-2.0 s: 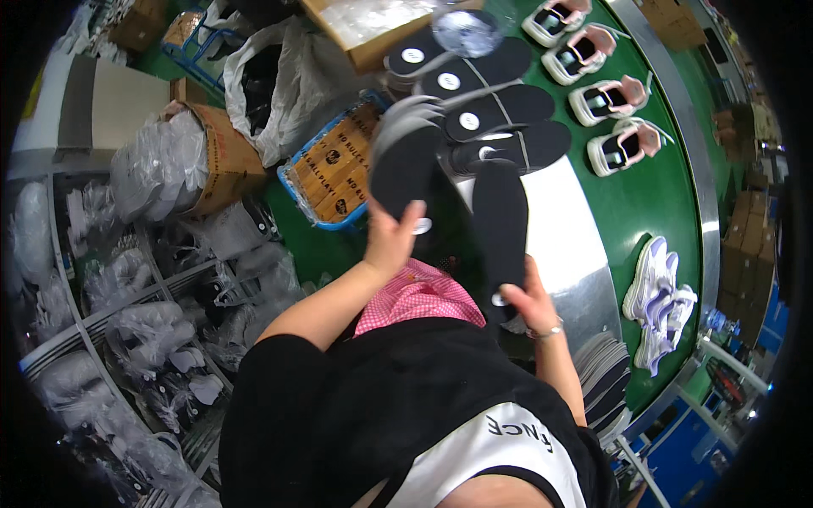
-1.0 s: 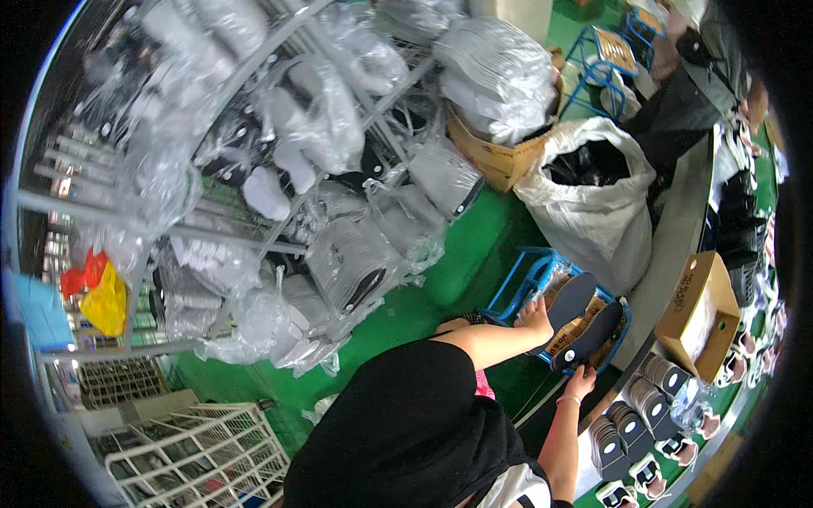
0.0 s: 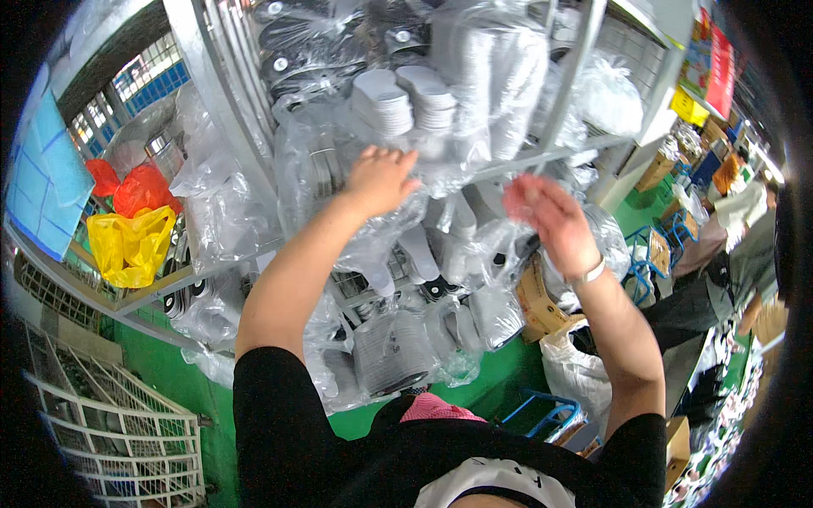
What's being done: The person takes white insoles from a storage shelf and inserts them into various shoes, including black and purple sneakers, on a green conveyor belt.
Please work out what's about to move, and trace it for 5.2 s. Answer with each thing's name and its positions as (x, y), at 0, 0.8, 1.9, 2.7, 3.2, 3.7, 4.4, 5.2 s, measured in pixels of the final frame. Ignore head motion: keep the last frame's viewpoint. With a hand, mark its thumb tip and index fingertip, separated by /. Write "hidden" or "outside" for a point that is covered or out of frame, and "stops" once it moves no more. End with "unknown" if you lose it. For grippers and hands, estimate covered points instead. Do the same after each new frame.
stack of white insoles: (381, 102) (383, 103) (324, 94) (644, 480) outside outside outside outside
stack of white insoles: (428, 97) (421, 95) (446, 114) outside outside outside stops
left hand: (413, 183)/(409, 155) (392, 84)/(379, 107) (304, 111)/(316, 102) (599, 484)/(610, 476) outside outside unknown
right hand: (529, 196)/(512, 189) (437, 83)/(448, 119) (497, 127)/(467, 142) outside outside outside outside outside

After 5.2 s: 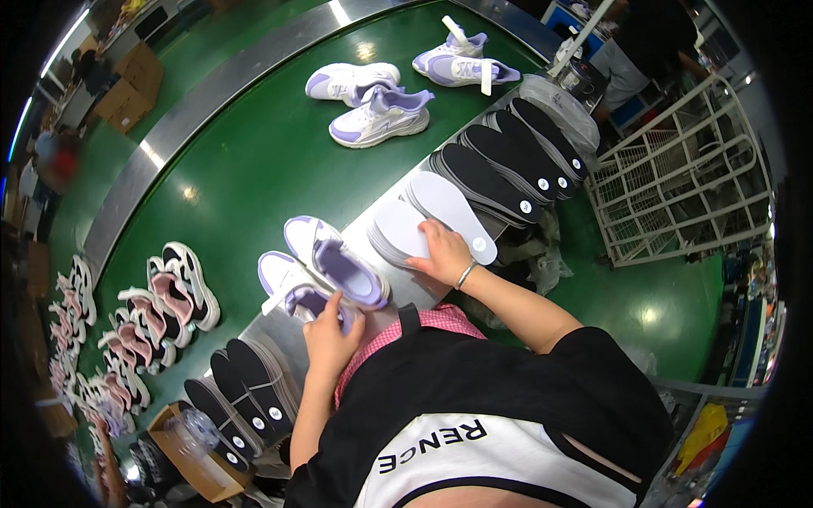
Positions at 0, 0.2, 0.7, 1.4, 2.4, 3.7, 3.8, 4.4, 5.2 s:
white and purple sneaker: (299, 292) (305, 300) (305, 314) (305, 305) (316, 303) (299, 308) (300, 306) (304, 298) (285, 322)
white insole: (406, 231) (405, 219) (318, 302) hidden (337, 299) (326, 317) (327, 315) (323, 305) (297, 335)
left hand: (354, 321)/(340, 305) (309, 322)/(287, 316) (287, 282)/(295, 292) (313, 308)/(293, 289) (315, 307)/(294, 289) (296, 306)/(291, 301) (294, 303)/(289, 298) (299, 307)/(279, 293) (274, 331)/(252, 319)
right hand: (412, 261)/(422, 227) (411, 253)/(420, 228) (343, 319)/(344, 312) (337, 320)/(338, 312) (371, 327)/(367, 321) (367, 341)/(345, 325) (360, 336)/(337, 322) (359, 323)/(360, 321) (459, 217)/(469, 200)

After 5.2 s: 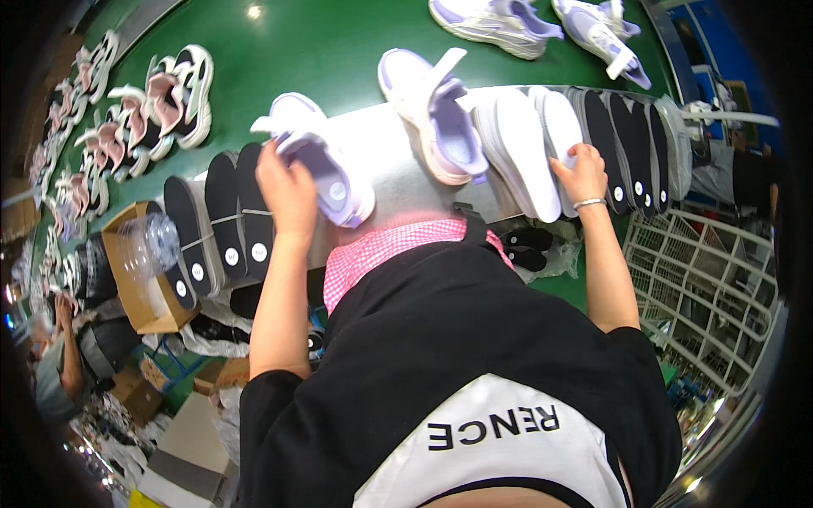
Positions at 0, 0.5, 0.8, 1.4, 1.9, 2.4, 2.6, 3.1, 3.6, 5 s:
white and purple sneaker: (318, 159) (320, 140) (320, 140) (320, 140) (320, 140) (320, 140) (320, 140) (317, 126) (217, 65) (217, 65)
white and purple sneaker: (432, 117) (439, 123) (431, 120) (427, 123) (430, 126) (436, 125) (437, 125) (382, 129) (266, 41) (266, 41)
white and purple sneaker: (493, 22) (493, 22) (493, 22) (493, 22) (493, 22) (493, 22) (493, 22) (493, 22) (493, 22) (382, 126)
white insole: (327, 182) (331, 161) (331, 161) (331, 161) (331, 161) (331, 161) (331, 161) hidden hidden hidden
white insole: (563, 137) (560, 182) (453, 132) (448, 133) (454, 137) (459, 140) (457, 139) (399, 147) hidden hidden
left hand: (299, 163)/(281, 137) (450, 91)/(431, 74) (436, 99)/(428, 97) (429, 102)/(416, 101) (434, 102)/(424, 97) (435, 100)/(425, 94) (436, 101)/(425, 94) (387, 149)/(346, 104) (334, 6)/outside (363, 96)/(359, 94)
right hand: (556, 163)/(575, 155) (557, 162)/(552, 177) (461, 164)/(467, 156) (461, 161)/(468, 160) (455, 161)/(463, 159) (482, 179)/(484, 173) (488, 180)/(484, 175) (397, 198)/(400, 184) (510, 15)/(526, 7) (515, 152)/(537, 142)

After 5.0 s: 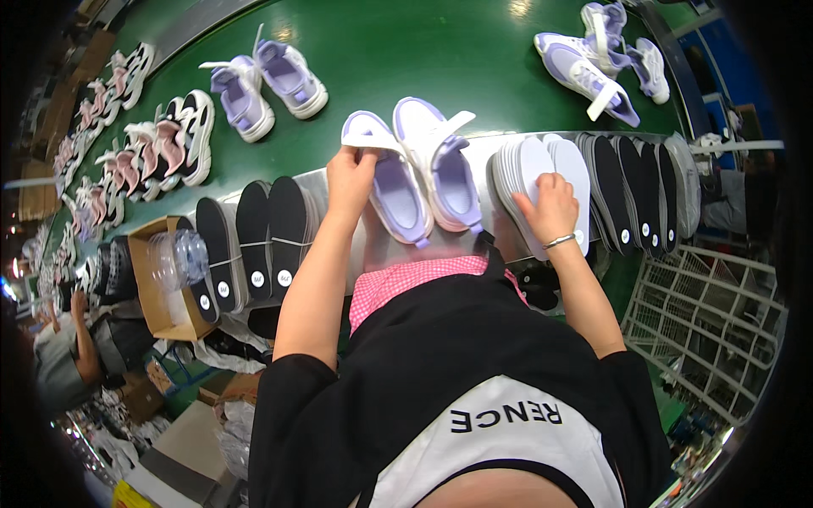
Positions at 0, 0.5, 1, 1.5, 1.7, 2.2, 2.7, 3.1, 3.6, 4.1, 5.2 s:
white and purple sneaker: (387, 178) (381, 185) (368, 189) (371, 192) (371, 192) (377, 189) (370, 195) (385, 183) (394, 176) stops
white and purple sneaker: (437, 163) (437, 163) (437, 163) (437, 163) (437, 163) (437, 163) (437, 163) (437, 163) (437, 163) (465, 171) (450, 168)
white insole: (536, 178) (530, 153) (384, 194) (390, 206) (391, 205) (394, 205) (397, 205) (406, 198) (394, 198) stops
white insole: hidden hidden hidden hidden hidden hidden hidden hidden (572, 175) (544, 229) (485, 177)
left hand: (373, 145)/(370, 142) (365, 148)/(364, 148) (371, 154)/(368, 156) (388, 181)/(377, 156) (390, 187)/(376, 162) (388, 186)/(374, 160) (386, 187)/(374, 160) (382, 186)/(379, 158) (461, 168)/(437, 126) (459, 141)/(444, 132) (443, 150)/(430, 141)
right hand: (518, 198)/(540, 187) (532, 182)/(543, 177) (410, 204)/(412, 197) (433, 213)/(433, 207) (414, 210)/(419, 204) (426, 211)/(425, 206) (443, 231)/(440, 222) (426, 239)/(424, 230) (566, 205)/(585, 198) (537, 214)/(541, 227) (511, 212)/(516, 198)

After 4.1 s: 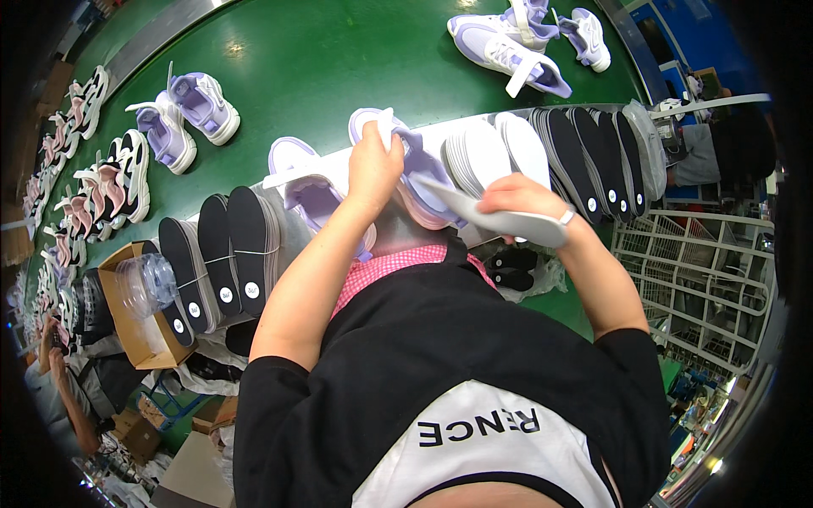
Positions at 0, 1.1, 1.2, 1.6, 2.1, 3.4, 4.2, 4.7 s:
white and purple sneaker: (311, 190) (311, 190) (311, 190) (311, 190) (311, 190) (323, 161) (258, 84) (258, 84)
white and purple sneaker: (406, 165) (392, 164) (391, 163) (393, 162) (396, 161) (368, 162) (305, 71) (305, 71)
white and purple sneaker: (509, 57) (509, 57) (509, 57) (509, 57) (509, 57) (509, 57) (509, 57) (435, 14)
white and purple sneaker: (504, 28) (504, 28) (504, 28) (504, 28) (504, 28) (504, 28) (478, 37) (485, 48)
white insole: (495, 216) (429, 169) (420, 168) hidden hidden (382, 187) (312, 79) (312, 79)
left hand: (396, 135)/(380, 128) (380, 146)/(366, 139) (383, 145)/(369, 139) (394, 146)/(377, 137) (394, 143)/(379, 135) (373, 200)/(322, 158) (355, 132)/(337, 108) (394, 134)/(387, 129)
right hand: (485, 201)/(491, 214) (459, 202)/(463, 187) (446, 198)/(452, 188) (428, 187)/(433, 183) (434, 182)/(437, 179) (397, 238)/(394, 224) (510, 68)/(509, 60) (460, 40)/(469, 43)

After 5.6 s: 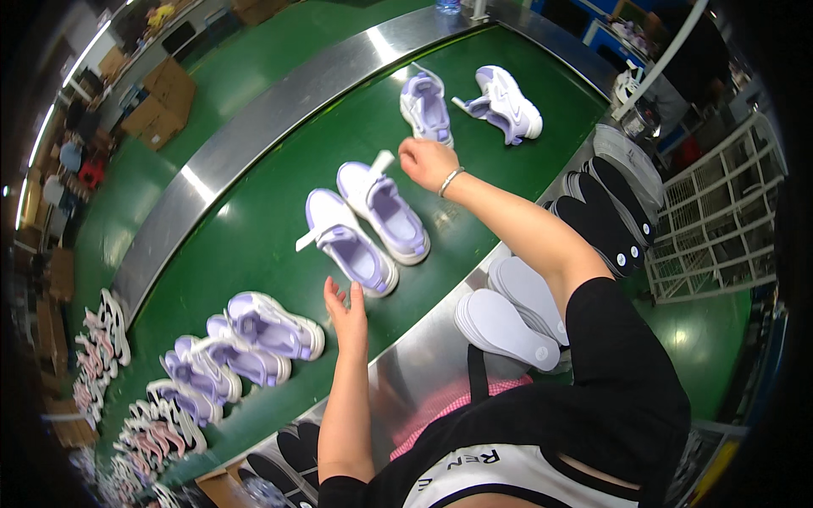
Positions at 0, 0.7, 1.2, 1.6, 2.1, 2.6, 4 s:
white and purple sneaker: (349, 241) (334, 255) (334, 311) (358, 400) (440, 474) hidden hidden
white and purple sneaker: (382, 211) (382, 211) (360, 253) (391, 369) (379, 351) stops
white and purple sneaker: (427, 108) (457, 127) (444, 126) stops
white insole: hidden hidden hidden hidden outside outside (550, 482)
left hand: (355, 285)/(332, 280) (348, 277)/(329, 265) (351, 347)/(334, 325) (384, 430)/(360, 411) (459, 449)/(447, 440) (579, 484)/(598, 468) outside/(576, 506)
right hand: (401, 164)/(406, 159) (445, 171)/(446, 161) (385, 294)/(383, 290) (438, 427)/(437, 422) (527, 440)/(527, 431) outside outside

